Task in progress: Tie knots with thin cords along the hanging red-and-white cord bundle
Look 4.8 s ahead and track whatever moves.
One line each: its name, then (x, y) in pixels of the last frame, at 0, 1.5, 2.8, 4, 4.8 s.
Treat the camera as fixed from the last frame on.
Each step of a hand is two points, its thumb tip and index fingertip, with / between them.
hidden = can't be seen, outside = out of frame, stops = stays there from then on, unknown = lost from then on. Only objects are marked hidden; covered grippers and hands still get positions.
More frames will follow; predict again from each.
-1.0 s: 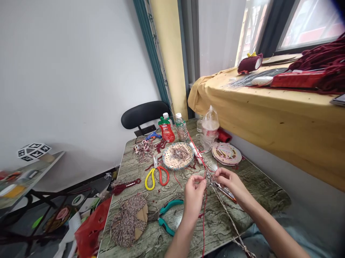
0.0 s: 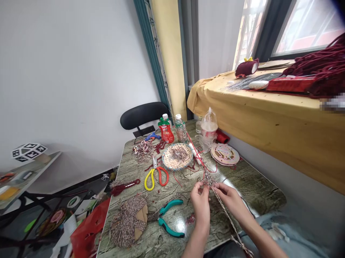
red-and-white cord bundle with tassel: (221, 203) (224, 211) (221, 202) stops
left hand: (207, 184)/(207, 184) (212, 231)/(211, 232) (212, 190)/(213, 191) (212, 188)/(215, 189) (213, 193)/(214, 191)

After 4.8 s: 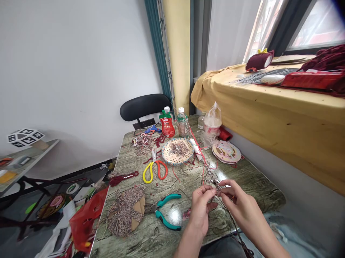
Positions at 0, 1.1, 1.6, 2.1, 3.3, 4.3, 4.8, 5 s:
left hand: (214, 190)/(215, 189) (209, 175)/(209, 174) (210, 175)/(209, 176) (210, 179)/(208, 180) (204, 180)/(205, 177) unknown

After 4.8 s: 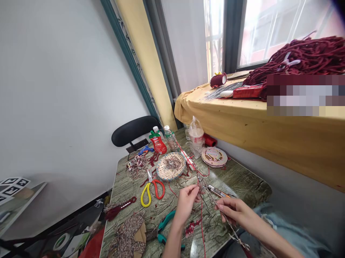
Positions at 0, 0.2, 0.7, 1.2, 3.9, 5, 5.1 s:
left hand: (200, 187)/(203, 187) (197, 193)/(197, 193) (188, 186)/(191, 189) (201, 185)/(201, 184) stops
right hand: (216, 205)/(217, 213) (217, 205)/(218, 213) (216, 205)/(219, 214) (215, 189)/(213, 192) (213, 217)/(217, 227) (201, 176)/(200, 176) (201, 179)/(200, 180)

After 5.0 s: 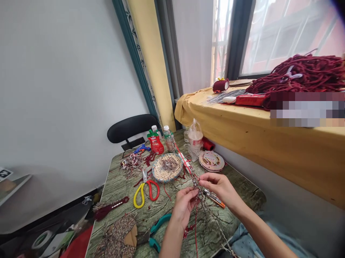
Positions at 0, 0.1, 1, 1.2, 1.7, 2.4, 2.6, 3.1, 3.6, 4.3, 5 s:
left hand: (199, 190)/(198, 189) (199, 190)/(198, 189) (200, 189)/(200, 189) (201, 190)/(201, 189) (200, 189)/(199, 191) (200, 194)/(201, 194) (199, 199)/(198, 196) (192, 196)/(191, 199) (198, 200)/(195, 199) (192, 189)/(192, 191) (199, 191)/(195, 187)
right hand: (200, 181)/(199, 180) (199, 184)/(198, 184) (200, 187)/(204, 192) (203, 183)/(207, 191) (239, 175)/(242, 176) (203, 189)/(200, 194) (204, 197)/(206, 199) (209, 192)/(215, 198) (204, 196)/(203, 200) (202, 195)/(205, 200) (201, 192)/(205, 198)

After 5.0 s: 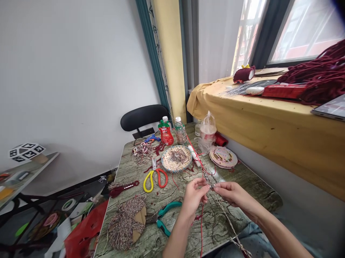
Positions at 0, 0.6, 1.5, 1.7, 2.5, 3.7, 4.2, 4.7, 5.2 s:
left hand: (210, 186)/(205, 180) (207, 187)/(206, 191) (211, 188)/(209, 193) (208, 185)/(206, 191) (207, 183)/(205, 186) (194, 190)/(194, 193) (203, 182)/(201, 185) (209, 187)/(208, 187) (207, 181)/(206, 185)
right hand: (213, 187)/(215, 193) (215, 185)/(218, 190) (213, 187)/(214, 193) (211, 185)/(215, 192) (210, 185)/(208, 186) (222, 180)/(223, 188) (214, 178)/(214, 181) (212, 183)/(213, 187) (211, 181)/(213, 190)

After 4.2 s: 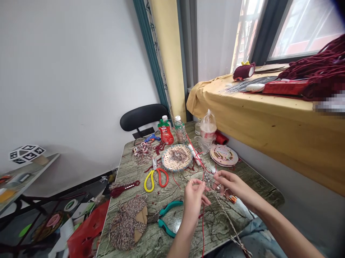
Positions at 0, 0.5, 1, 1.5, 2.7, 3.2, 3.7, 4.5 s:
left hand: (204, 182)/(202, 184) (210, 186)/(209, 187) (208, 181)/(207, 184) (203, 181)/(203, 185) (214, 190)/(214, 196) (203, 175)/(205, 178) (211, 177)/(214, 183) (211, 179)/(214, 181)
right hand: (215, 177)/(215, 180) (213, 182)/(214, 186) (212, 180)/(214, 189) (217, 175)/(218, 184) (210, 180)/(207, 178) (208, 186)/(211, 192) (207, 184)/(213, 192) (212, 195)/(217, 205)

